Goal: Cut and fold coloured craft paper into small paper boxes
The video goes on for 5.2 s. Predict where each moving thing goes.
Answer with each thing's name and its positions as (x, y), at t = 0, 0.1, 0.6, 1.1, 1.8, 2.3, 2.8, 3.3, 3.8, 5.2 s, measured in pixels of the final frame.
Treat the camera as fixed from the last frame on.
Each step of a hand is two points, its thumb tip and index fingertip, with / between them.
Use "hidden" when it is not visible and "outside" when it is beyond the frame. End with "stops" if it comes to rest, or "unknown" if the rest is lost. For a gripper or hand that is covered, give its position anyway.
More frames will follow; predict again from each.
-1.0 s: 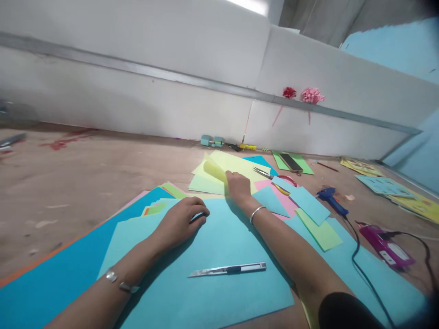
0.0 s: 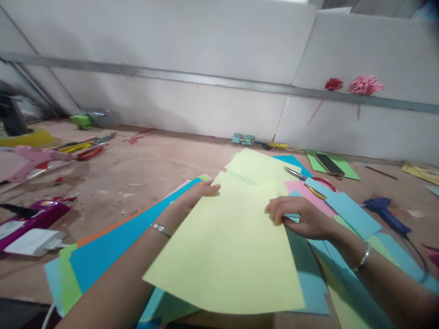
pale yellow paper sheet: (230, 242) (239, 243) (231, 225) (234, 223) (232, 219) (256, 194) (239, 215) (255, 216) (261, 218) (262, 227)
silver craft knife: (259, 260) (259, 260) (282, 285) (304, 264) (332, 238) stops
left hand: (224, 193)/(225, 190) (225, 196)/(227, 190) (217, 192)/(219, 182) (219, 192)/(221, 182) (218, 193)/(220, 183) (227, 188)/(226, 185) (227, 194)/(227, 189) (239, 202)/(239, 201) (232, 183)/(233, 187) (229, 189)/(230, 189)
right hand: (282, 215)/(276, 223) (287, 216)/(277, 215) (309, 287)/(295, 289) (313, 244)/(291, 228) (260, 260)/(243, 249) (285, 203)/(296, 212) (282, 215)/(283, 227) (273, 192)/(278, 201) (275, 194)/(264, 190) (265, 192)/(268, 201)

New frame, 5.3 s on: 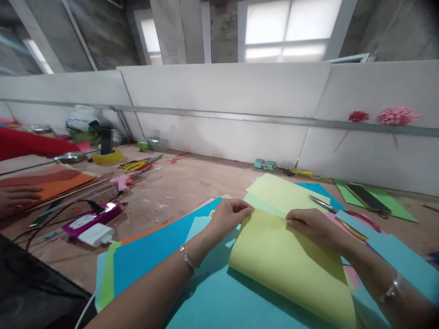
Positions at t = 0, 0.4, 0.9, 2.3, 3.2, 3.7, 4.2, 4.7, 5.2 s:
pale yellow paper sheet: (288, 260) (287, 269) (278, 262) (277, 254) (280, 280) (280, 288) (291, 313) (279, 278) (273, 266)
left hand: (251, 212)/(252, 212) (257, 225)/(255, 228) (252, 223)/(245, 230) (253, 219)/(249, 221) (247, 241)/(244, 241) (243, 245)/(242, 247) (248, 256)/(248, 258) (241, 239)/(241, 239) (237, 232)/(242, 235)
right hand: (287, 220)/(290, 229) (285, 229)/(288, 237) (302, 230)/(300, 233) (311, 226)/(304, 217) (315, 247)/(306, 245) (316, 253)/(310, 255) (325, 270)/(311, 259) (313, 245)/(300, 247) (307, 238)/(286, 232)

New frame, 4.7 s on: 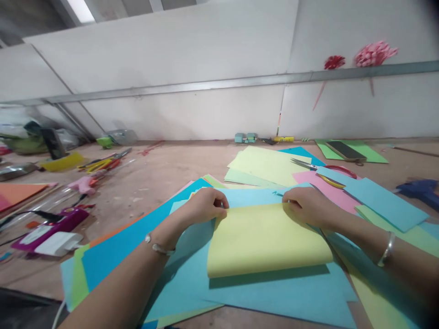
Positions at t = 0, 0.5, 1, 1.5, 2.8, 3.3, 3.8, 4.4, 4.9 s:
pale yellow paper sheet: (264, 239) (259, 230) (259, 231) (259, 235) (256, 237) (258, 237) (262, 239) stops
left hand: (223, 213)/(224, 213) (220, 208)/(226, 210) (227, 208)/(242, 209) (263, 208)/(267, 210) (263, 237)/(274, 217) (264, 234)/(274, 216) (264, 236)/(274, 216) (265, 235)/(276, 216) (266, 239)/(276, 215)
right hand: (295, 203)/(284, 208) (288, 198)/(269, 197) (276, 203)/(281, 204) (278, 206)/(281, 204) (270, 267)/(259, 254) (278, 296)/(259, 252) unknown

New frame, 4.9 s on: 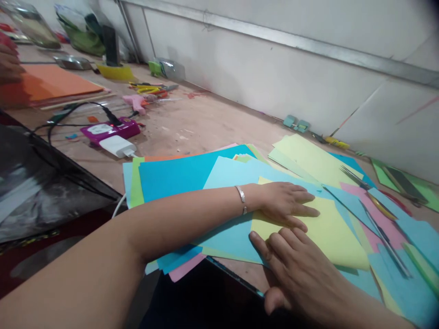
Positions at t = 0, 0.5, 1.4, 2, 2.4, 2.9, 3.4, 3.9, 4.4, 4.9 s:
pale yellow paper sheet: (309, 227) (297, 225) (307, 226) (297, 227) (302, 217) (299, 209) (301, 203) (302, 237) (297, 221) (295, 221)
left hand: (306, 229)/(318, 213) (305, 235)/(316, 213) (303, 234)/(317, 214) (309, 230)/(322, 212) (295, 171)/(292, 172) (279, 189)/(276, 182) (271, 188)/(271, 188) (301, 175)/(290, 169) (286, 173)/(283, 174) (283, 175)/(279, 175)
right hand: (257, 316)/(254, 238) (350, 315)/(352, 267) outside/(248, 232) (367, 299)/(357, 276) (307, 250)/(300, 259) (333, 233)/(316, 228) (326, 216)/(330, 233) (340, 238)/(339, 248) (338, 227)/(334, 218) (332, 222)/(329, 218)

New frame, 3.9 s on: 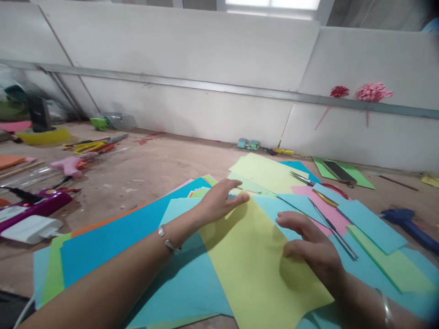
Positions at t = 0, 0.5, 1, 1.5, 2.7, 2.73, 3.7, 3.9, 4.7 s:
pale yellow paper sheet: (257, 260) (252, 245) (253, 244) (251, 244) (254, 242) (255, 242) (273, 246) (275, 253) (268, 246)
left hand: (247, 196)/(240, 193) (237, 198)/(236, 199) (235, 200)/(233, 201) (235, 201)/(230, 202) (237, 195)/(237, 199) (239, 195)/(240, 198) (232, 202)/(239, 205) (232, 202)/(238, 205) (226, 199)/(235, 196)
right hand: (285, 249)/(287, 259) (285, 237)/(276, 231) (282, 233)/(279, 230) (282, 236)/(277, 231) (292, 227)/(279, 222) (295, 224)/(281, 218) (288, 220)/(284, 221) (290, 222)/(279, 219) (286, 230)/(272, 220)

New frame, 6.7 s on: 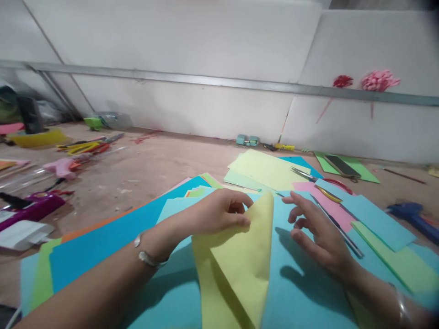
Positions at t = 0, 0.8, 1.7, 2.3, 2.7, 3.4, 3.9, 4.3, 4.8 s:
pale yellow paper sheet: (237, 260) (268, 212) (248, 211) (253, 211) (257, 209) (250, 218) (252, 218) (249, 234) (245, 256)
left hand: (250, 221)/(252, 217) (241, 182)/(248, 181) unknown
right hand: (293, 230)/(290, 196) (308, 220)/(309, 215) (283, 242)/(269, 236) (275, 256)/(271, 257) unknown

